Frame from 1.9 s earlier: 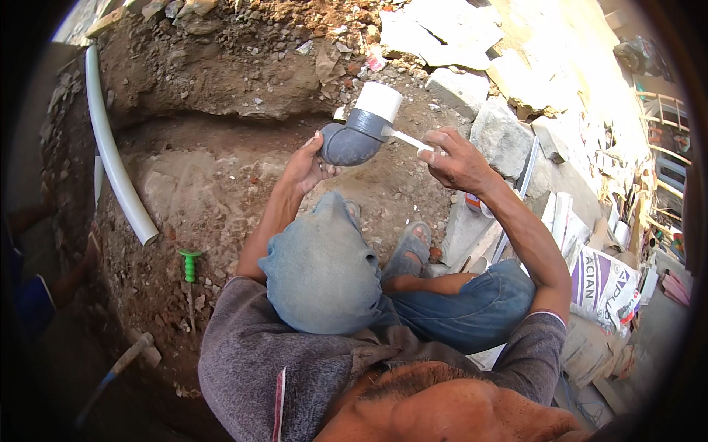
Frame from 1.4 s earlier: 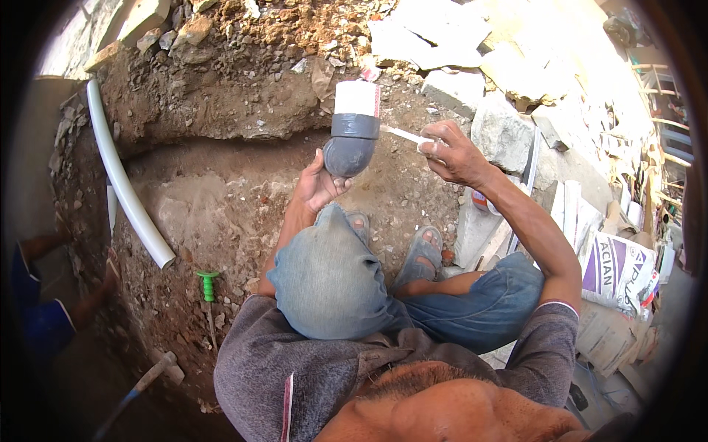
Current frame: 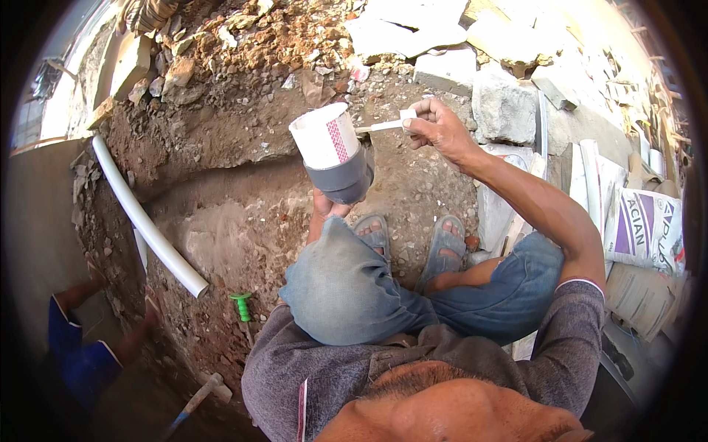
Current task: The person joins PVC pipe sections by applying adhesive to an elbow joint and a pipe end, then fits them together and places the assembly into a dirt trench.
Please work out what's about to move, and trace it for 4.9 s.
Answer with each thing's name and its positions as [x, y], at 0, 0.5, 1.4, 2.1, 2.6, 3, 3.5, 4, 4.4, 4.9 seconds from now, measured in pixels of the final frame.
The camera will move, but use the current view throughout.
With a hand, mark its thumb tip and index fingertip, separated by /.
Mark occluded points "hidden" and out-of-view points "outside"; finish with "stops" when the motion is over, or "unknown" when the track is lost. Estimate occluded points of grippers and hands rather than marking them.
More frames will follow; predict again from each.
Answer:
grey PVC elbow with white pipe stub: [336, 168] [331, 156] [335, 166] [323, 146] [338, 165] [349, 157] [350, 156] [350, 154] stops
white adhesive cap with applicator brush: [405, 120] [404, 132] [393, 140] [453, 89] [595, 159] [595, 171] [591, 176] [591, 182] [588, 184] [587, 191]
left hand: [325, 169]/[344, 162] [323, 170]/[342, 161] [330, 174]/[349, 169] [300, 165]/[309, 164] [326, 168]/[322, 173] [337, 160]/[331, 165] [335, 163]/[338, 169] [336, 161]/[336, 166] [338, 157]/[338, 165] [335, 151]/[335, 158]
right hand: [407, 121]/[411, 115] [408, 142]/[409, 124] [398, 147]/[400, 132] [452, 90]/[459, 84] [596, 159]/[597, 142] [599, 172]/[602, 156] [595, 176]/[598, 165] [594, 180]/[597, 171] [591, 182]/[594, 175] [589, 186]/[594, 181]

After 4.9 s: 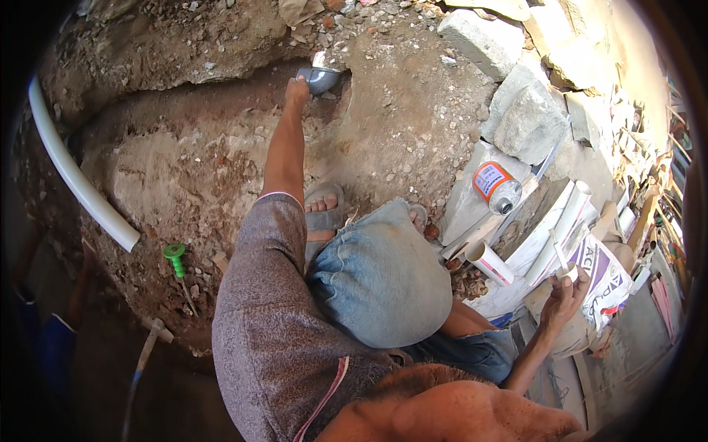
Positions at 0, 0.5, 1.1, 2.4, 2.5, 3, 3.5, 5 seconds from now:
grey PVC elbow with white pipe stub: [320, 80] [322, 79] [304, 81] [315, 79] [309, 76] [315, 78] stops
white adhesive cap with applicator brush: [566, 273] [566, 272] [569, 267] [567, 266] [559, 258] [521, 216] [504, 198] hidden
left hand: [301, 74]/[299, 80] [304, 73]/[301, 79] [287, 78]/[281, 84] [304, 78]/[291, 84] [298, 75]/[284, 80] [285, 91]/[280, 90] [295, 110]/[295, 108] [224, 216]/[220, 210]
right hand: [572, 277]/[577, 266] [569, 277]/[576, 265] [575, 273]/[579, 261] [569, 272]/[575, 261] [558, 264]/[567, 255] [515, 223]/[528, 210] [492, 205]/[503, 195] [364, 19]/[368, 5]

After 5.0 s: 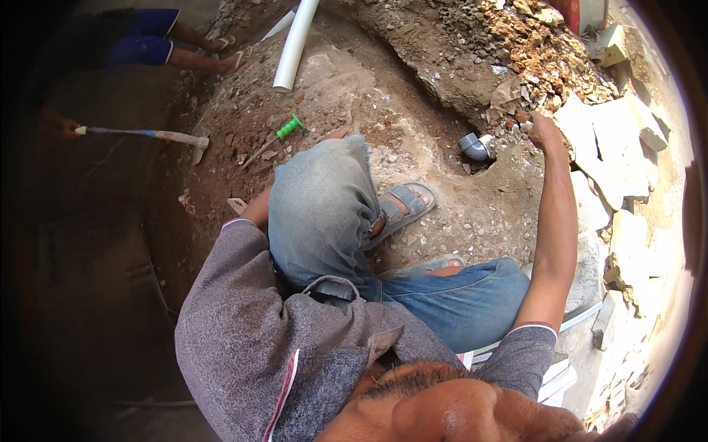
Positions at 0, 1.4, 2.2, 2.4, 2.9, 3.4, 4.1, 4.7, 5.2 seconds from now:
long white PVC pipe: [297, 39] [291, 35] [314, 40] [323, 49] [326, 68] [310, 65] [313, 65] [331, 66] [340, 65]
left hand: [357, 141]/[355, 139] [298, 76]/[306, 77] [349, 95]/[357, 77] [340, 72]/[356, 71] [356, 70]/[367, 75] [333, 56]/[344, 58] [335, 58]/[341, 62] [349, 63]/[352, 67] [359, 68]/[354, 76]
right hand: [525, 123]/[532, 120] [495, 162]/[502, 156] [369, 124]/[399, 90] [395, 162]/[421, 116] [393, 179]/[415, 134] [357, 136]/[380, 102] [360, 139]/[380, 107] [388, 140]/[414, 124] [425, 138]/[428, 144]

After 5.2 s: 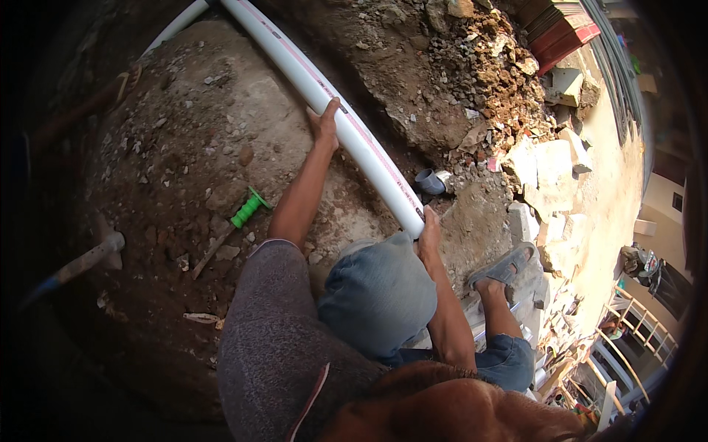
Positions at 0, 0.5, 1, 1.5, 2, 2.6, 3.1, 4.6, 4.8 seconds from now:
left hand: [338, 101]/[315, 101] [380, 160]/[357, 150] [388, 150]/[349, 149] [381, 154]/[348, 154] [372, 143]/[339, 147] [369, 141]/[333, 143] [371, 143]/[334, 143] [367, 131]/[329, 135] [371, 137]/[339, 134]
right hand: [428, 206]/[424, 206] [419, 203]/[413, 203] [421, 195]/[411, 196] [416, 198]/[413, 199] [413, 191]/[411, 193] [413, 194]/[403, 194] [408, 198]/[400, 200] [416, 187]/[410, 188] [416, 193]/[410, 193]

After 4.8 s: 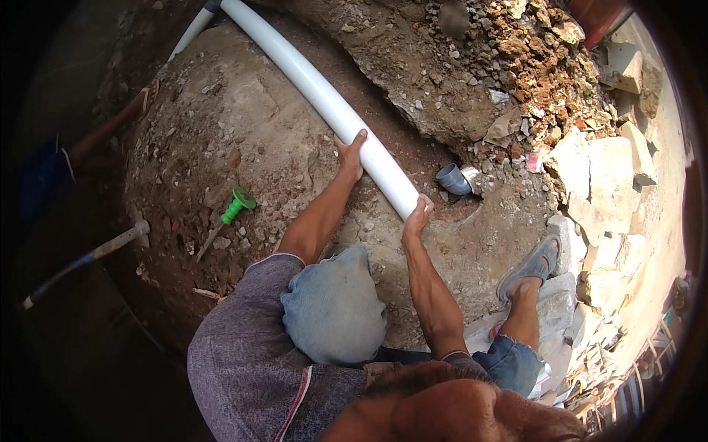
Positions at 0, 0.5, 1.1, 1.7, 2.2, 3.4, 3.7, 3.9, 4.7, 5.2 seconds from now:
grey PVC elbow with white pipe stub: [455, 180] [455, 180] [455, 180] [457, 180] [455, 183] [453, 188] [449, 188] stops
long white PVC pipe: [331, 104] [331, 100] [337, 103] [355, 98] [362, 97] [366, 95] [370, 102] [367, 102] stops
left hand: [369, 130]/[344, 127] [367, 123]/[343, 133] [394, 188]/[420, 174] [403, 174]/[426, 157] [409, 166]/[431, 155] [420, 166]/[438, 161] [415, 163]/[433, 159] [413, 164]/[431, 158] [407, 174]/[432, 163] [408, 174]/[431, 164]
right hand: [427, 194]/[425, 193] [428, 190]/[425, 188] [426, 188]/[426, 185] [445, 187]/[441, 179] [441, 192]/[454, 187] [455, 183]/[457, 190] [453, 184]/[453, 188] [452, 184]/[452, 189] [446, 187]/[448, 194] [447, 187]/[447, 195]

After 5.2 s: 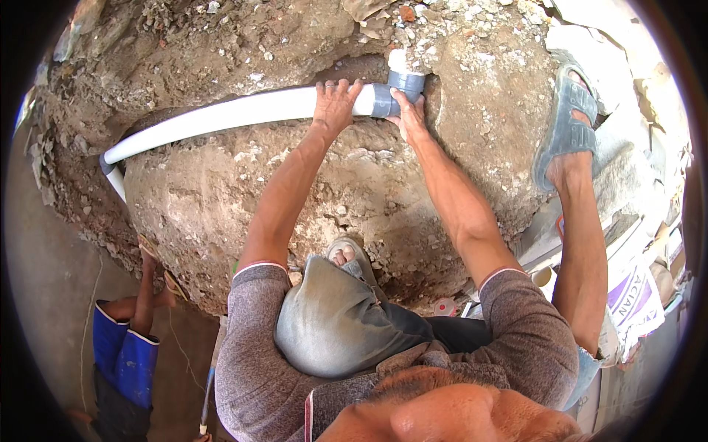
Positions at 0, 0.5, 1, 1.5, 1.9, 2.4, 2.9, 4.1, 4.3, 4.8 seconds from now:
long white PVC pipe: [238, 112] [238, 113] [237, 115] [238, 114] [238, 114] [238, 110] [232, 104] [184, 120] stops
left hand: [346, 112]/[358, 82] [345, 108]/[359, 85] [346, 112]/[360, 85] [350, 110]/[360, 85] [341, 105]/[349, 86] [345, 99]/[354, 83] [347, 115]/[347, 84] [191, 232]/[184, 227] [182, 228]/[173, 229] [166, 205]/[159, 211]
right hand: [393, 91]/[409, 89] [392, 92]/[410, 91] [390, 94]/[408, 92] [389, 93]/[409, 92] [390, 85]/[411, 85] [392, 87]/[419, 87] [399, 127]/[412, 107] [309, 202]/[290, 163] [246, 199]/[229, 173] [120, 138]/[114, 132]

